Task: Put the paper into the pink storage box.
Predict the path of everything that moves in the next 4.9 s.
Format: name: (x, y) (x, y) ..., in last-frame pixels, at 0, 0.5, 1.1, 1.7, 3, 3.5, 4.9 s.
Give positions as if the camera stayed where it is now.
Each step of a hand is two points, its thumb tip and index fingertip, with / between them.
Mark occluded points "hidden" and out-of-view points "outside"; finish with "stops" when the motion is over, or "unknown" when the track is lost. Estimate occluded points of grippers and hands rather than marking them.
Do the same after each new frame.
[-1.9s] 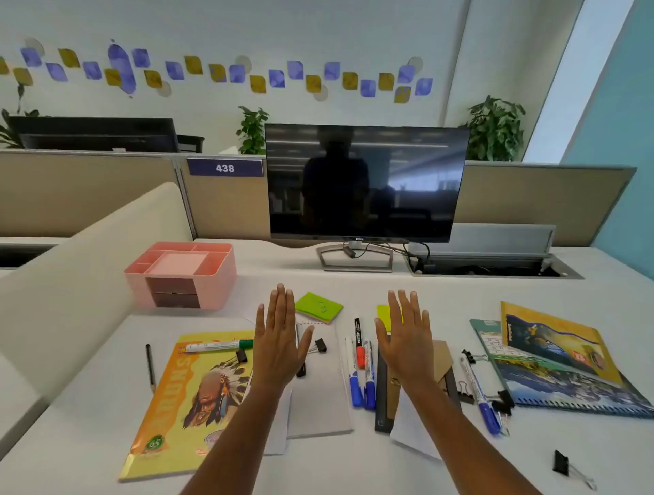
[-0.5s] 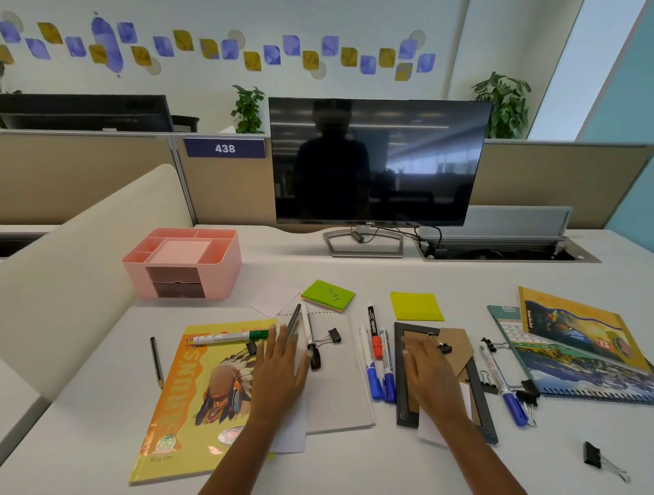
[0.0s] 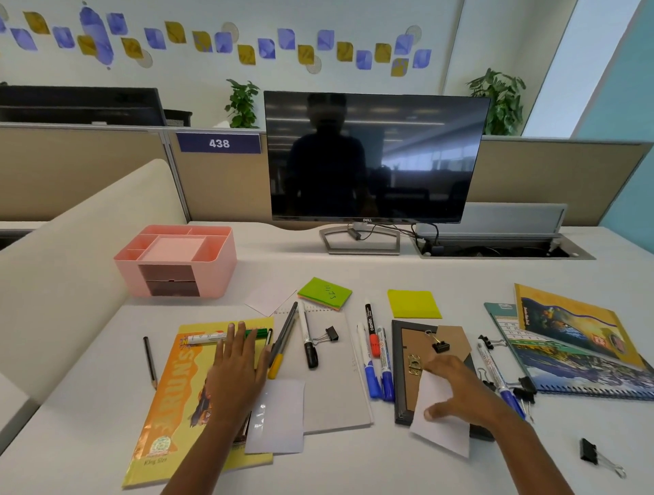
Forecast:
white paper slip: (439, 416) (421, 359) (221, 239) (156, 209) hidden hidden hidden
glossy white paper slip: (276, 416) (276, 416) (276, 416) (276, 416) (276, 416) (281, 414) (170, 209)
left hand: (264, 337)/(251, 349) (235, 336)/(227, 347) (215, 323)/(210, 337) (215, 329)/(213, 342) (218, 335)/(211, 338) (219, 332)/(211, 339) (214, 327)/(218, 343)
right hand: (420, 412)/(421, 362) (411, 328)/(408, 329) (245, 221)/(240, 218) (180, 203)/(176, 199) (266, 411)/(261, 375) (266, 423)/(255, 370) (177, 200)/(176, 195)

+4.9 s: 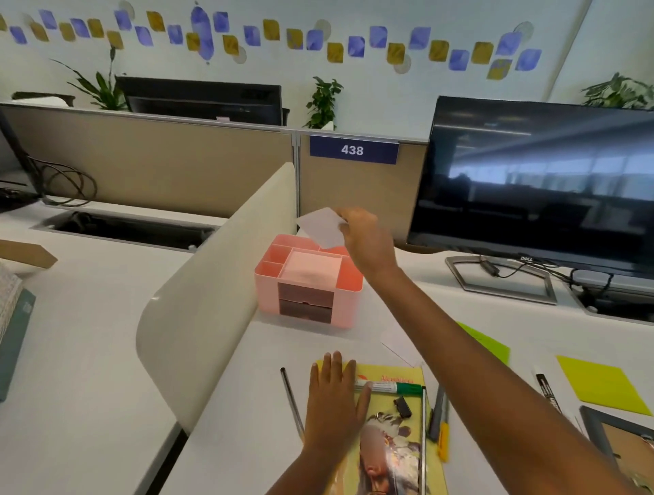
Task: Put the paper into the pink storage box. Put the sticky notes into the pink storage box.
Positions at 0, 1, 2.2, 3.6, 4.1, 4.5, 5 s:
thin white paper slip: (400, 345) (400, 345) (403, 329) hidden hidden hidden hidden
green sticky note pad: (488, 345) (488, 345) (488, 345) (488, 345) (488, 345) (467, 340) (462, 318)
right hand: (344, 221)/(338, 213) (400, 301)/(396, 292) (398, 341)/(398, 324) (341, 239)/(327, 226) (445, 328)/(443, 317) (463, 357)/(475, 344) (484, 322)/(480, 317)

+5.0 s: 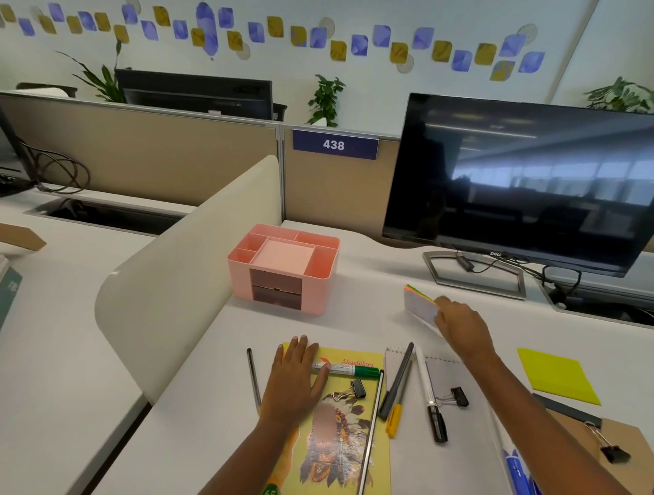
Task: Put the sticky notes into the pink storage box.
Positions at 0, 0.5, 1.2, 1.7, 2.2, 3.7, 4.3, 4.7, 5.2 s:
green sticky note pad: (422, 306) (320, 222) (317, 236) (317, 233) (316, 242) stops
yellow sticky note pad: (558, 376) (558, 376) (558, 376) (558, 376) (558, 376) (545, 362) (536, 330) (431, 282) (336, 221)
left hand: (327, 358)/(316, 359) (319, 355)/(315, 364) (323, 357)/(317, 364) (324, 359)/(320, 368) (325, 361)/(318, 356) (371, 368)/(353, 373) (367, 370)/(352, 375) (347, 354)/(334, 360) (334, 365)/(329, 365)
right hand: (445, 311)/(442, 307) (334, 218)/(333, 208) (335, 234)/(323, 217) (331, 226)/(325, 219) (371, 268)/(364, 255) (523, 378)/(559, 376) (558, 344)/(556, 342) (456, 266)/(447, 260) (358, 212)/(357, 209)

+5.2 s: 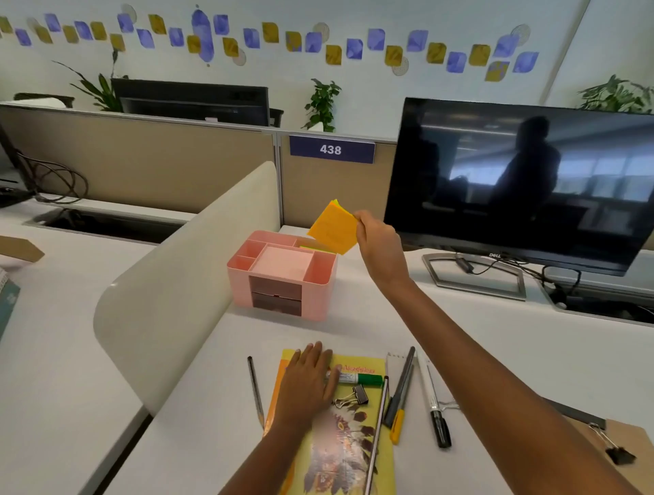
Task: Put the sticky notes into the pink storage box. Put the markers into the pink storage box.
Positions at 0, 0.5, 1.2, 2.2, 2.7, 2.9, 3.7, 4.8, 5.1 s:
yellow sticky note pad: (334, 227) (314, 230) (314, 246) stops
green-capped marker: (353, 378) (353, 378) (353, 378) (332, 256) (323, 280) stops
pair of blue and red markers: (508, 411) (508, 411) (508, 411) (508, 411) (508, 411) (508, 411) (504, 423) (415, 340) (372, 342)
left hand: (335, 371)/(330, 372) (333, 354)/(334, 367) (323, 357)/(322, 361) (328, 350)/(324, 366) (325, 370)/(321, 370) stops
right hand: (356, 217)/(355, 215) (332, 226)/(332, 223) (363, 332)/(353, 328) (351, 246)/(349, 234) (343, 276)/(338, 264) (402, 315)/(390, 305) (487, 404)/(498, 387) (408, 327)/(406, 324) (354, 338)/(363, 333)

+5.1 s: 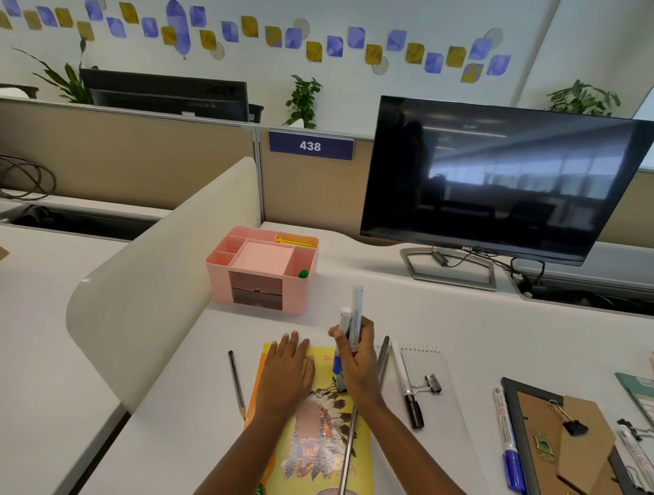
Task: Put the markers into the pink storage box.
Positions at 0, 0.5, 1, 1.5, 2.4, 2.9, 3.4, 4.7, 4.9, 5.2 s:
pair of blue and red markers: (349, 332) (321, 295) (306, 250) (304, 260) (299, 269) stops
black-capped marker: (407, 386) (407, 386) (407, 386) (407, 386) (405, 392) (383, 351) (318, 239) (290, 266) stops
blue-capped marker: (508, 439) (508, 439) (508, 439) (508, 439) (508, 439) (508, 439) (508, 439) (508, 439) (508, 439) (491, 429)
left hand: (308, 365)/(303, 362) (307, 365)/(303, 363) (310, 355)/(305, 343) (309, 365)/(306, 364) (307, 364)/(303, 362) (307, 366)/(303, 366) (311, 355)/(306, 337) (315, 366)/(308, 379) (336, 371)/(317, 367) (326, 375)/(313, 343)
right hand: (333, 327)/(342, 323) (322, 315)/(326, 308) (319, 256)/(319, 248) (315, 254)/(317, 249) (411, 372)/(391, 373) (392, 346)/(387, 339) (315, 239)/(317, 232) (494, 417)/(500, 393) (492, 423)/(496, 394) (473, 402)/(476, 386)

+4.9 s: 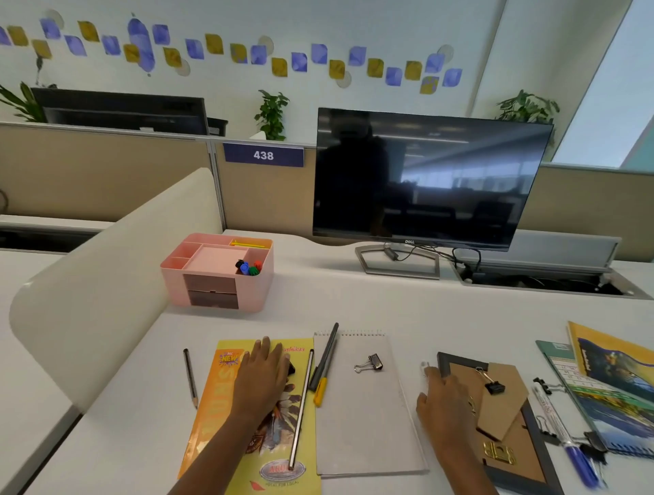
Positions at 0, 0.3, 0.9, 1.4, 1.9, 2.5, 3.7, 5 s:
blue-capped marker: (426, 373) (412, 389) (300, 270) (257, 256) (250, 247) stops
blue-capped marker: (564, 436) (564, 436) (564, 436) (564, 436) (564, 436) (564, 436) (519, 358) (241, 241)
left hand: (285, 358)/(272, 359) (272, 360)/(266, 336) (261, 372)/(261, 375) (260, 356)/(262, 334) (264, 359)/(263, 350) (328, 357)/(321, 356) (398, 368)/(398, 360) (234, 229)/(231, 218)
right hand: (424, 390)/(429, 365) (407, 373)/(411, 360) (302, 269)/(300, 263) (252, 243)/(254, 237) (323, 299)/(311, 294) (444, 388)/(428, 381) (517, 351)/(535, 325) (349, 380)/(346, 367)

